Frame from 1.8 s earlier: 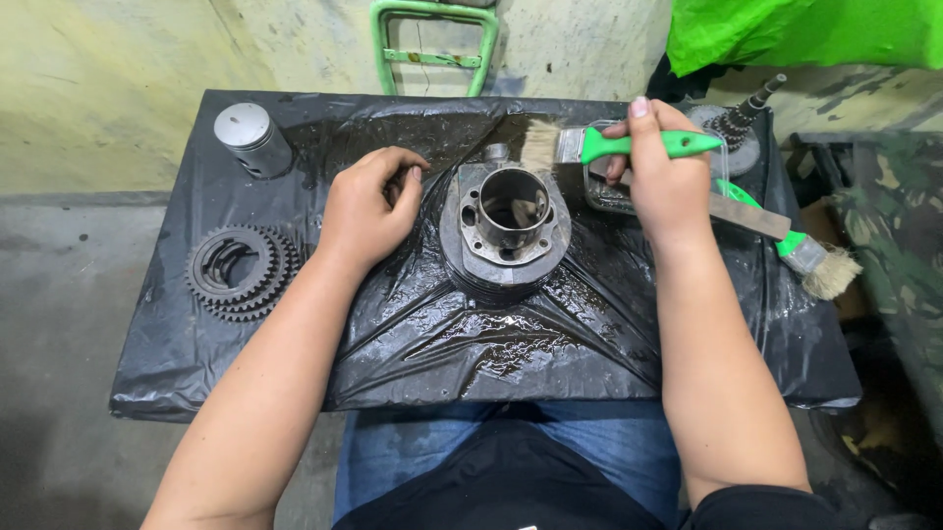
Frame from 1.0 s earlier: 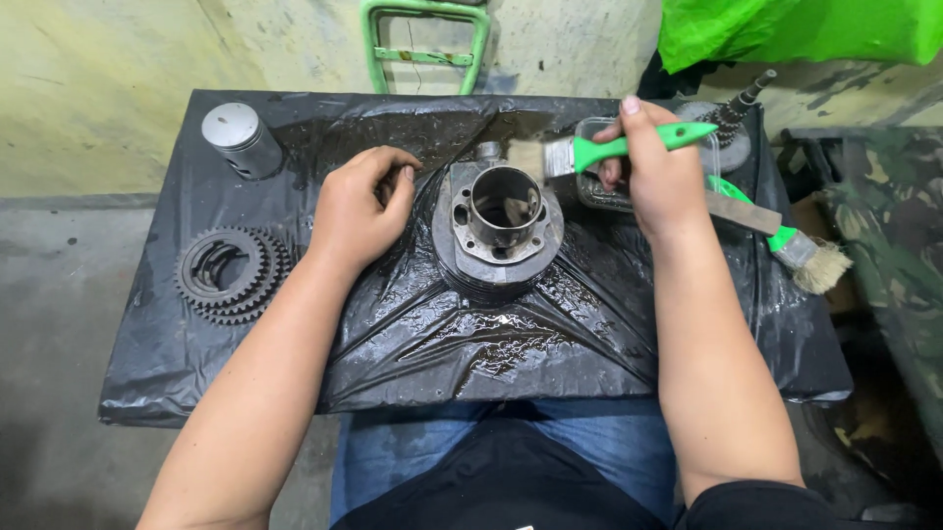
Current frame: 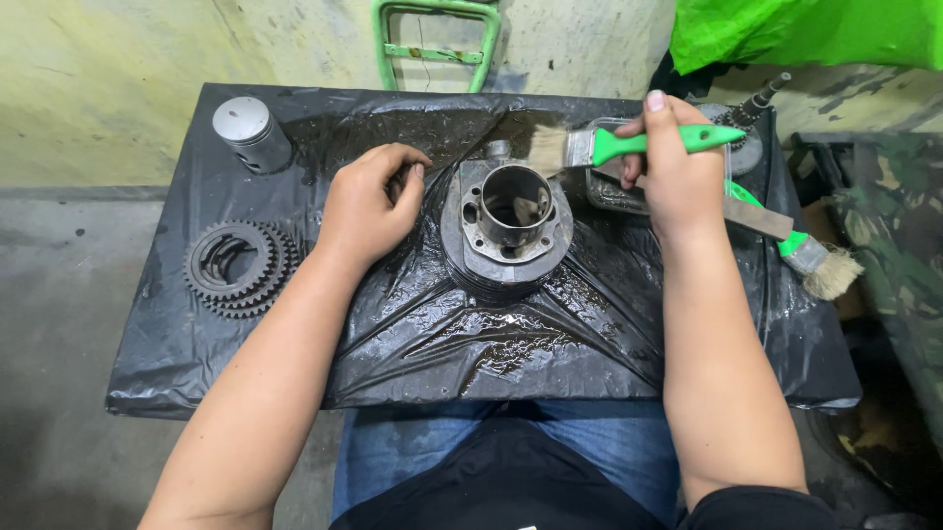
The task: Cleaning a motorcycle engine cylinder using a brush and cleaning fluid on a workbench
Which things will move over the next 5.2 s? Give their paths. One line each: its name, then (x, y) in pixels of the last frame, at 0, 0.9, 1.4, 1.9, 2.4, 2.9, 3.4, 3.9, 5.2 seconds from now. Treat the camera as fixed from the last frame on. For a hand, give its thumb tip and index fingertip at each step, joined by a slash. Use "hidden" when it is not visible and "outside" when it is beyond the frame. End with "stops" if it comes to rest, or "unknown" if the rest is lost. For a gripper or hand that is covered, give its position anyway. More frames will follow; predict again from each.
green-handled paintbrush: (634, 144) (632, 150) (629, 145) (624, 149) (615, 158) (634, 141) (622, 144) (622, 149) (593, 155)
right hand: (653, 95)/(622, 132) (654, 97)/(628, 142) (651, 96)/(620, 134) (642, 103)/(611, 139) (635, 113)/(611, 151) (660, 95)/(624, 132) (638, 101)/(615, 136) (652, 101)/(621, 142) (607, 116)/(580, 147)

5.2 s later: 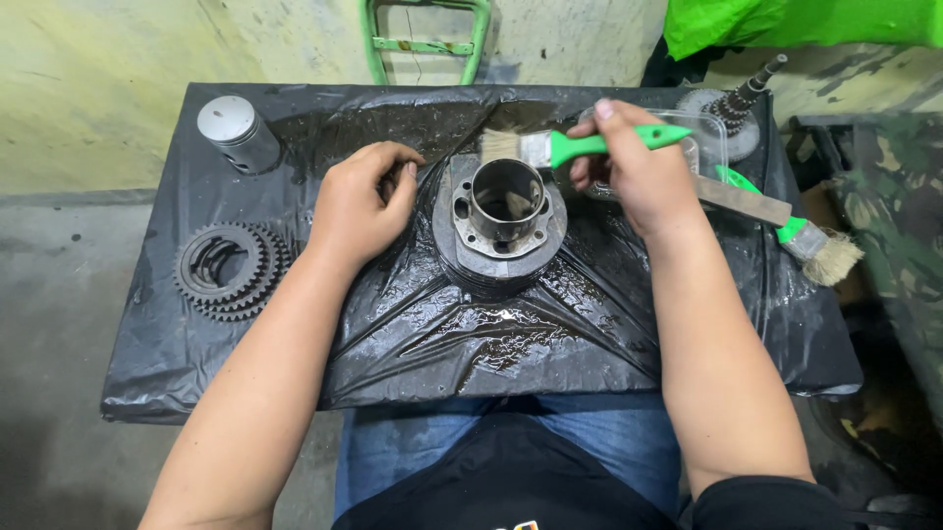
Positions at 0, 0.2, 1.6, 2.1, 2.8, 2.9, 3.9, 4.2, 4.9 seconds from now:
green-handled paintbrush: (586, 144) (602, 135) (599, 135) (607, 129) (589, 145) (595, 139) (604, 131) (604, 131) (593, 138)
right hand: (599, 104)/(573, 136) (624, 96)/(598, 123) (602, 103)/(588, 127) (624, 99)/(608, 116) (594, 112)/(576, 136) (601, 105)/(585, 127) (614, 97)/(601, 120) (611, 98)/(594, 120) (606, 104)/(587, 128)

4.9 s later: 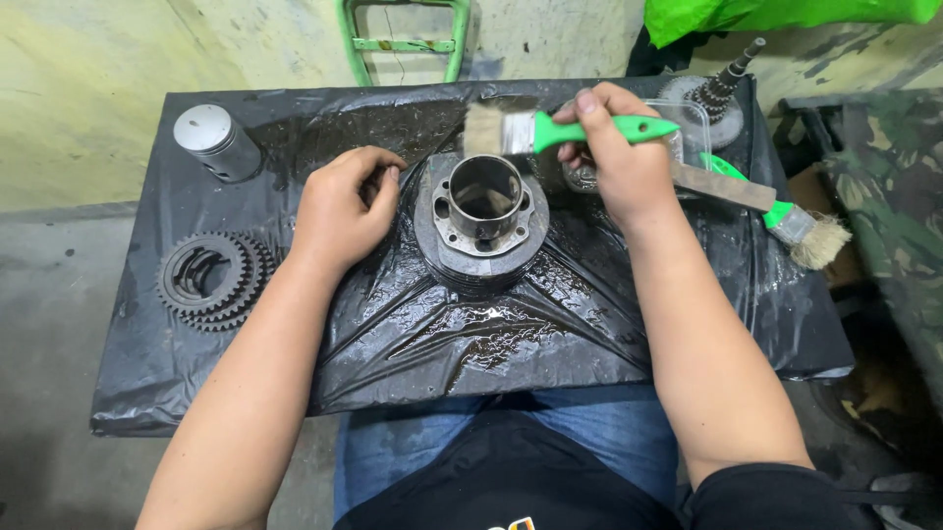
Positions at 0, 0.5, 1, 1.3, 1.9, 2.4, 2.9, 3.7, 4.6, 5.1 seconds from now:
green-handled paintbrush: (570, 131) (556, 132) (560, 128) (548, 110) (520, 100) (546, 96) (554, 117) (560, 108) (556, 98) (537, 115)
right hand: (581, 95)/(564, 120) (556, 104)/(548, 123) (569, 98)/(562, 110) (569, 97)/(551, 92) (531, 77)/(519, 85) (557, 77)/(547, 82) (567, 95)/(554, 102) (573, 89)/(560, 98) (568, 86)/(552, 89) (550, 98)/(529, 102)

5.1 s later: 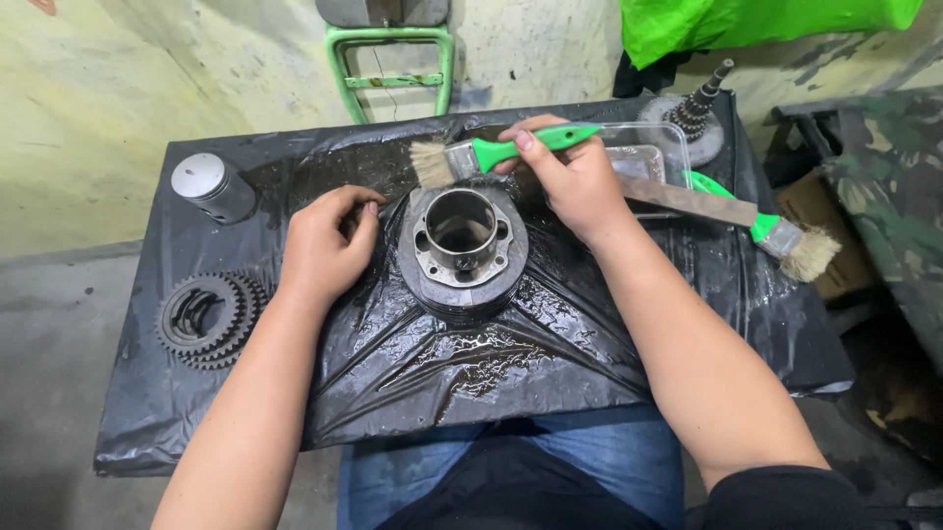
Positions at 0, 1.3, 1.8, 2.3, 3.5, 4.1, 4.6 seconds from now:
green-handled paintbrush: (507, 149) (505, 142) (497, 159) (538, 134) (549, 155) (594, 162) (589, 161)
right hand: (517, 133)/(499, 137) (516, 132)/(503, 132) (503, 155)/(491, 152) (551, 121)/(536, 124) (563, 123)/(552, 140) (611, 105)/(587, 150) (604, 114)/(582, 158)

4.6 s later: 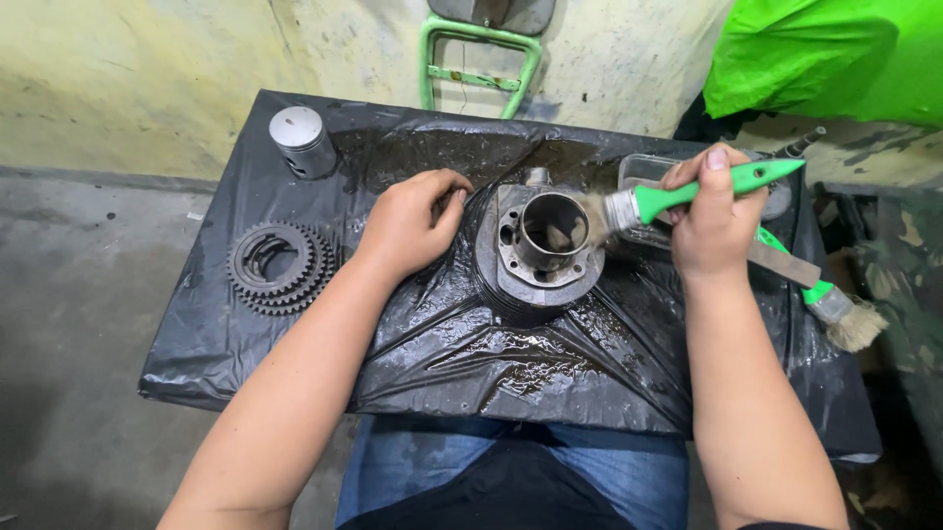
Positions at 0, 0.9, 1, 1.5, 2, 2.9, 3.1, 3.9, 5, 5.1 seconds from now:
green-handled paintbrush: (684, 193) (672, 209) (664, 220) (669, 209) (671, 206) (689, 219) (664, 236) (605, 287) (471, 219) (479, 195)
left hand: (461, 194)/(470, 185) (460, 194)/(468, 185) (460, 193)/(468, 184) (463, 195)/(472, 186) (460, 192)/(470, 184) (460, 192)/(470, 185) (460, 192)/(470, 185) (461, 192)/(471, 183) (429, 178)/(441, 126) (429, 178)/(443, 126)
right hand: (713, 151)/(676, 188) (671, 171)/(658, 211) (662, 182)/(653, 224) (674, 171)/(655, 210) (673, 165)/(661, 207) (699, 174)/(668, 221) (667, 194)/(638, 235) (563, 277)/(581, 300) (428, 202)/(472, 234) (444, 170)/(484, 195)

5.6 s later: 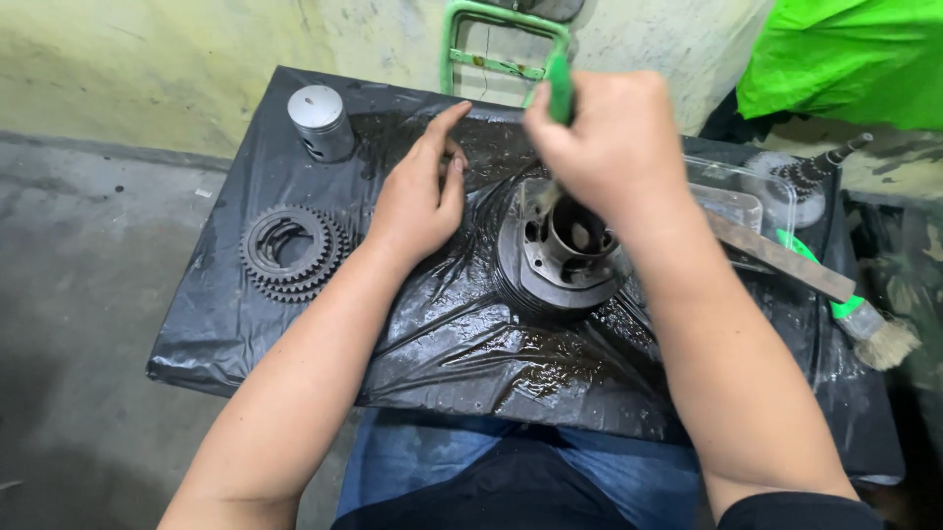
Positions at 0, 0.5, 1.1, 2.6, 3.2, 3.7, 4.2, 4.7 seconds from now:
green-handled paintbrush: (560, 130) (631, 121) (541, 178) (639, 155) (539, 186) (597, 255) (689, 158) (559, 157)
left hand: (455, 166)/(467, 105) (463, 172)/(479, 116) (465, 173)/(481, 126) (470, 171)/(491, 144) (453, 161)/(471, 138) (453, 161)/(469, 146) (450, 181)/(489, 171) (460, 188)/(494, 178)
right hand: (537, 90)/(568, 130) (616, 81)/(640, 132) (506, 143)/(544, 184) (629, 117)/(620, 166) (509, 154)/(547, 194) (582, 226)/(599, 273) (690, 109)/(660, 154) (540, 120)/(575, 164)

